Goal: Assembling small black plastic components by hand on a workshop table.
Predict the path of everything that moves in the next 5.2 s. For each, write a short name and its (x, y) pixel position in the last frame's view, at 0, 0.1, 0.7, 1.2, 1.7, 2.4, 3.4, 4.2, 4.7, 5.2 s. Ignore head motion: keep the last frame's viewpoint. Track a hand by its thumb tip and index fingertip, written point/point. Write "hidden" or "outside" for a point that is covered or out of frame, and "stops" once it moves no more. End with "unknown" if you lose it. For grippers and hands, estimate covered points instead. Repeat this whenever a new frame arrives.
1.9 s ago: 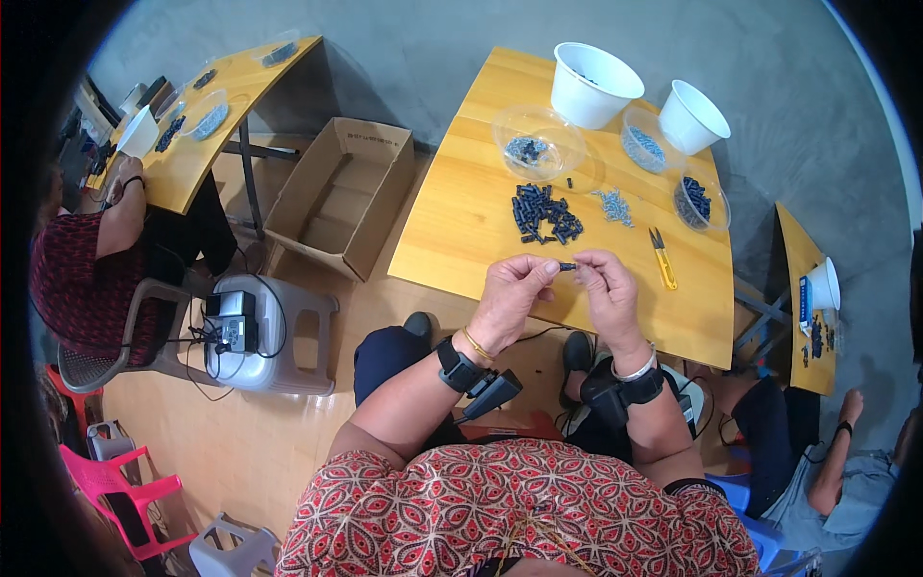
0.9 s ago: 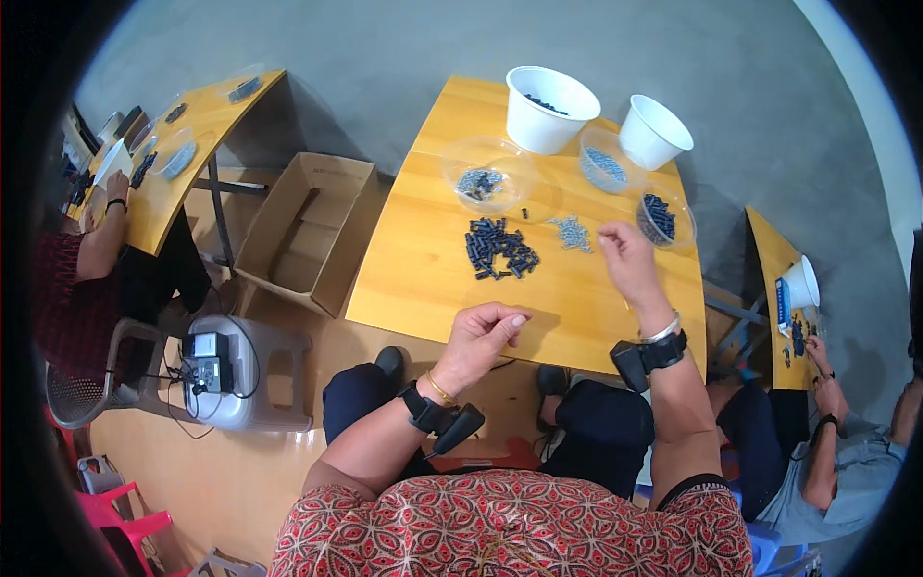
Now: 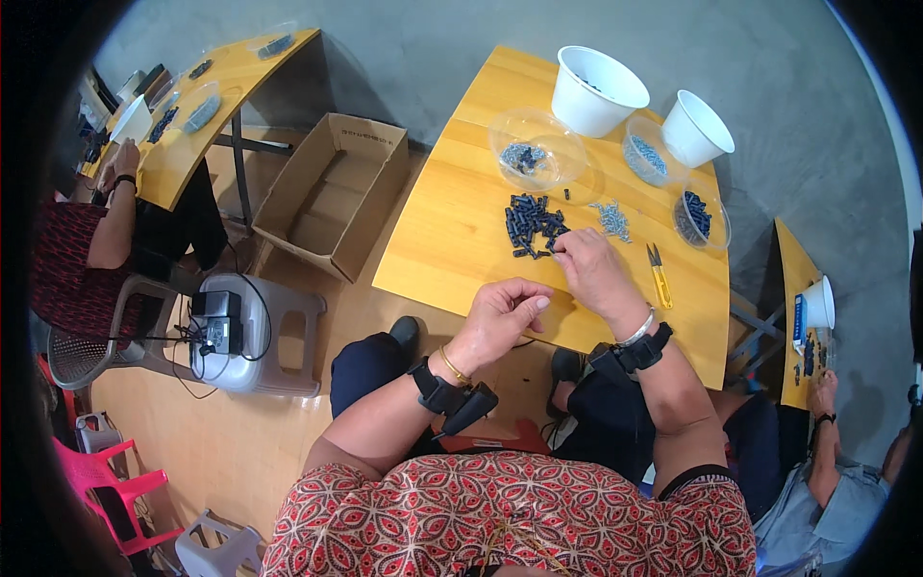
small black plastic sleeve: (554, 251) (556, 253) (561, 286) (547, 298) (545, 297) (542, 288) stops
tiny grey insert: hidden hidden hidden hidden hidden (580, 275) (559, 283) (541, 290) hidden hidden
left hand: (542, 304)/(549, 299) (543, 304)/(550, 299) (542, 299)/(550, 290) (539, 302)/(546, 304) (537, 305)/(547, 298) (533, 296)/(542, 284) (530, 287)/(543, 287) (532, 294)/(542, 294) (530, 296)/(541, 297) (528, 288)/(540, 288)
right hand: (560, 260)/(562, 255) (561, 261)/(564, 256) (569, 295)/(566, 286) (611, 258)/(609, 254) (604, 238)/(607, 237) (583, 279)/(586, 273) (564, 287)/(564, 282) (557, 297)/(548, 291) (530, 331)/(540, 281) (582, 231)/(586, 231)

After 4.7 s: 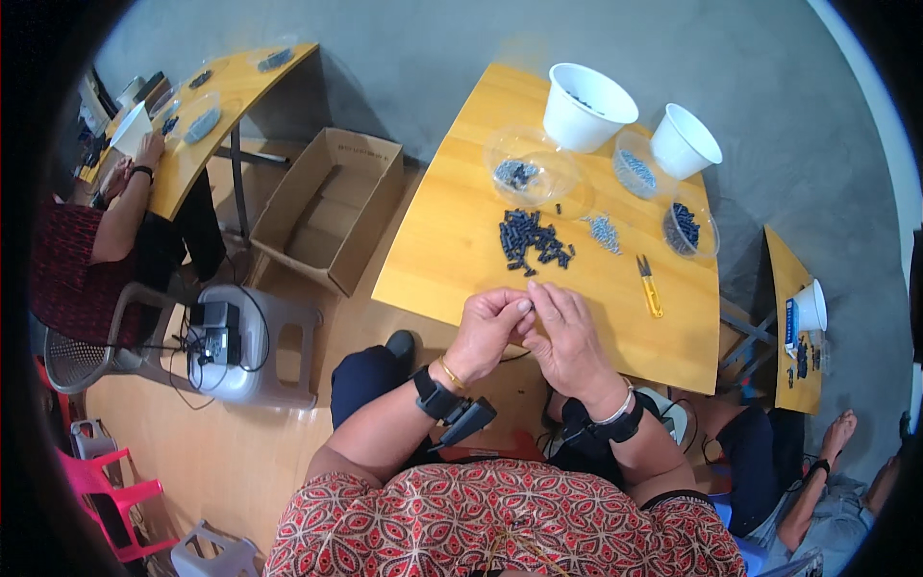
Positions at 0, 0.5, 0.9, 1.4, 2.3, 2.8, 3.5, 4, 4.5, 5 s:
right hand: (525, 339)/(533, 290) (574, 242)/(577, 242) (581, 244)/(582, 241) (559, 286)/(559, 285) (547, 298)/(551, 301) (551, 296)/(555, 297) (551, 300)/(552, 300) (553, 297)/(555, 297) (553, 298)/(555, 298) (545, 303)/(550, 305)

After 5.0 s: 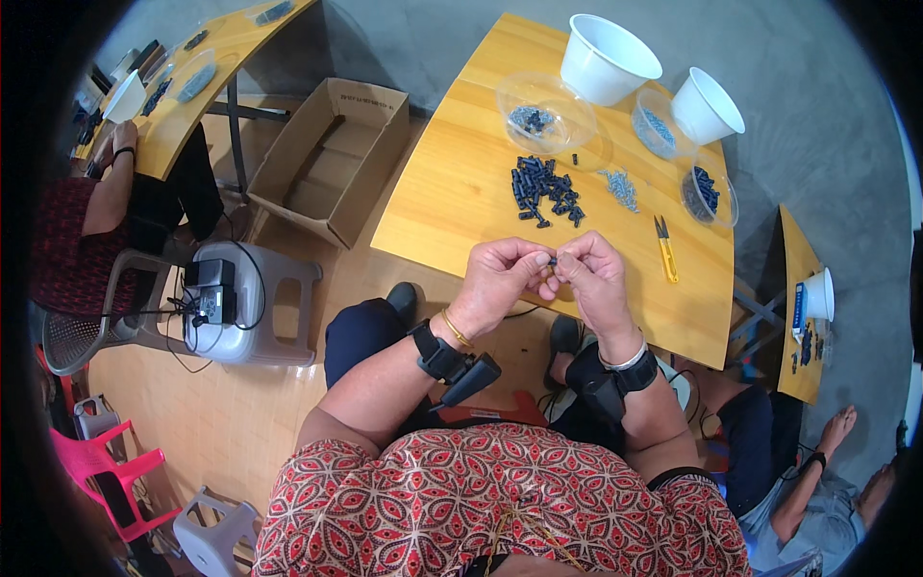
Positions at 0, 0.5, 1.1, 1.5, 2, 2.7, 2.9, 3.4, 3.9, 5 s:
small black plastic sleeve: (551, 261) (551, 256) (558, 270) (559, 274) (561, 270) (562, 262) (551, 242) (560, 250) (568, 252) hidden
small black plastic plug: (555, 261) (560, 256) hidden hidden hidden hidden hidden (569, 249) (578, 254) hidden
left hand: (542, 259)/(553, 259) (540, 254)/(549, 256) (552, 275)/(555, 265) (551, 283)/(556, 277) (545, 284)/(543, 287) (554, 268)/(550, 273) (543, 242)/(544, 252) (547, 250)/(553, 253) (552, 253)/(558, 251) (540, 262)/(550, 262)
right hand: (559, 259)/(564, 262) (568, 260)/(564, 254) (568, 281)/(567, 274) (579, 242)/(576, 231) (564, 242)/(556, 243) (581, 230)/(578, 227) (573, 250)/(570, 240) (570, 256)/(570, 247) (573, 261)/(574, 248) (576, 184)/(578, 184)

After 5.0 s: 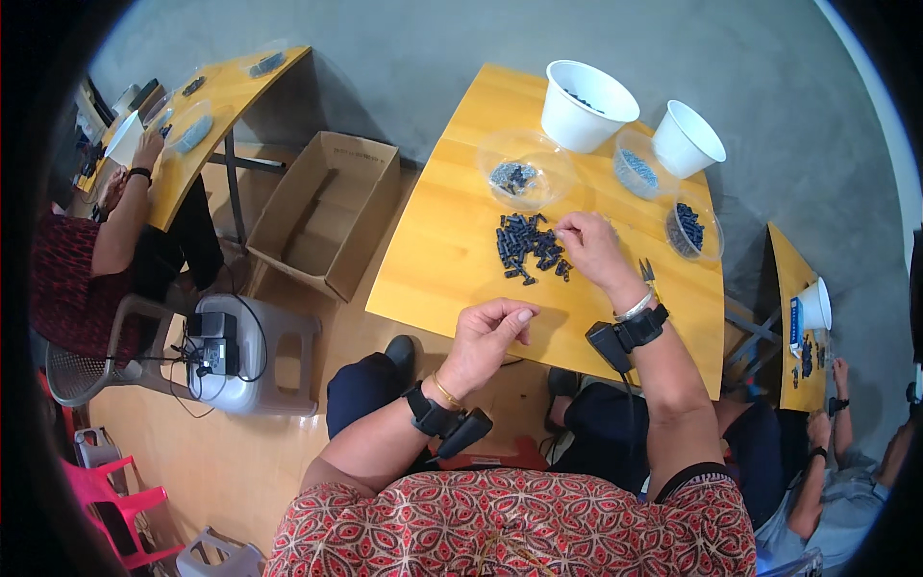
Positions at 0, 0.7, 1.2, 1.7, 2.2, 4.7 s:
small black plastic sleeve: hidden (559, 269) (555, 287) (551, 306) (547, 328) (540, 316)
right hand: (560, 236)/(562, 236) (563, 280)/(565, 269) (565, 279)/(566, 272) (544, 330)/(546, 323) (624, 316)/(625, 304) (567, 319)/(572, 312)

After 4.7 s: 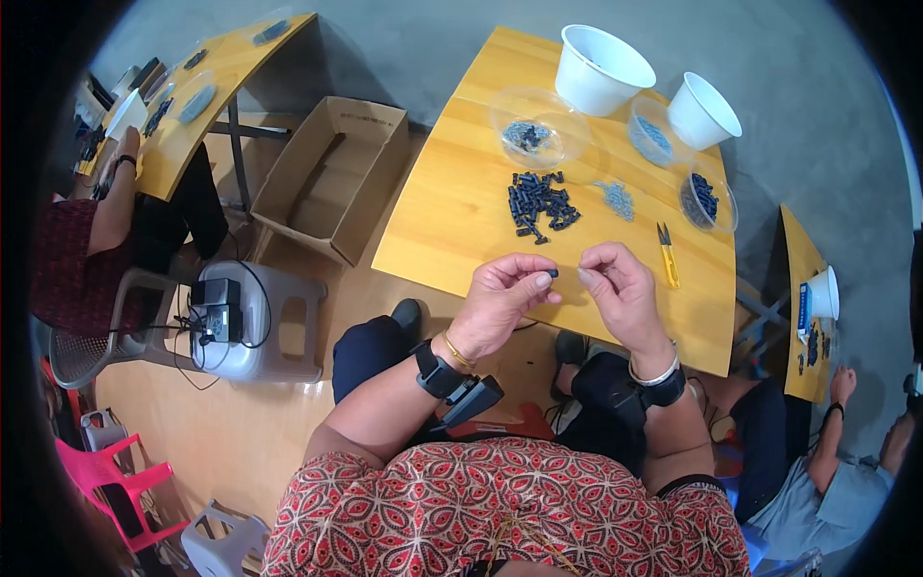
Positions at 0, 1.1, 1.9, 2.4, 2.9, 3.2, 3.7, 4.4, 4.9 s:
small black plastic sleeve: (552, 273) (550, 273) (557, 283) (547, 265) (535, 256) (538, 257) (544, 265) (547, 277) (550, 270)
tiny grey insert: (581, 270) (555, 273) (564, 283) hidden hidden hidden hidden hidden hidden
small black plastic plug: hidden hidden (541, 238) (541, 238) (543, 237) (563, 246) (558, 265) (550, 277) (558, 270)
left hand: (541, 282)/(549, 269) (547, 285)/(554, 277) (552, 293)/(558, 290) (543, 279)/(550, 273) (530, 268)/(538, 259) (532, 270)/(539, 259) (537, 273)/(545, 265) stops
right hand: (580, 277)/(585, 270) (565, 277)/(563, 272) (573, 293)/(571, 268) (573, 258)/(567, 248) (555, 247)/(556, 241) (565, 255)/(568, 249) (563, 265)/(564, 261) (551, 279)/(556, 281) (569, 276)/(567, 266)

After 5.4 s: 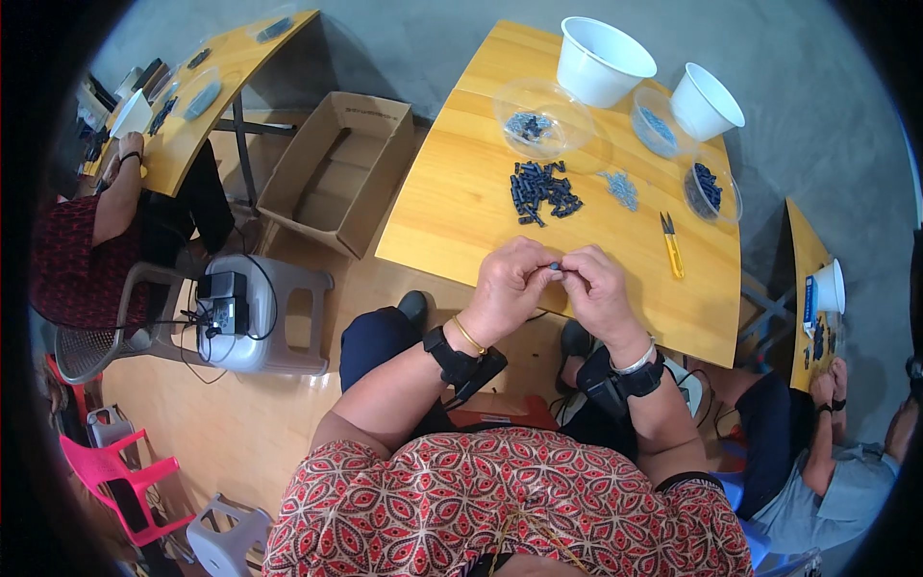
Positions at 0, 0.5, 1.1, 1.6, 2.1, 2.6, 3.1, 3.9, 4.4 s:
small black plastic sleeve: (555, 267) (561, 278) hidden hidden hidden (546, 243) (546, 245) (558, 253) (609, 249)
small black plastic plug: hidden hidden hidden hidden hidden hidden hidden (564, 250) (619, 249)
left hand: (551, 275)/(553, 267) (554, 284)/(553, 280) (548, 286)/(551, 285) (550, 287)/(551, 288) (548, 286)/(548, 288) (553, 254)/(549, 258) (548, 252)/(551, 259) (540, 255)/(547, 262) (546, 270)/(552, 275)
right hand: (562, 277)/(563, 272) (579, 250)/(574, 245) (570, 244)/(561, 245) (568, 244)/(562, 248) (564, 242)/(563, 248) (583, 249)/(583, 238) (560, 264)/(564, 255) (571, 256)/(569, 250) (613, 260)/(613, 251)

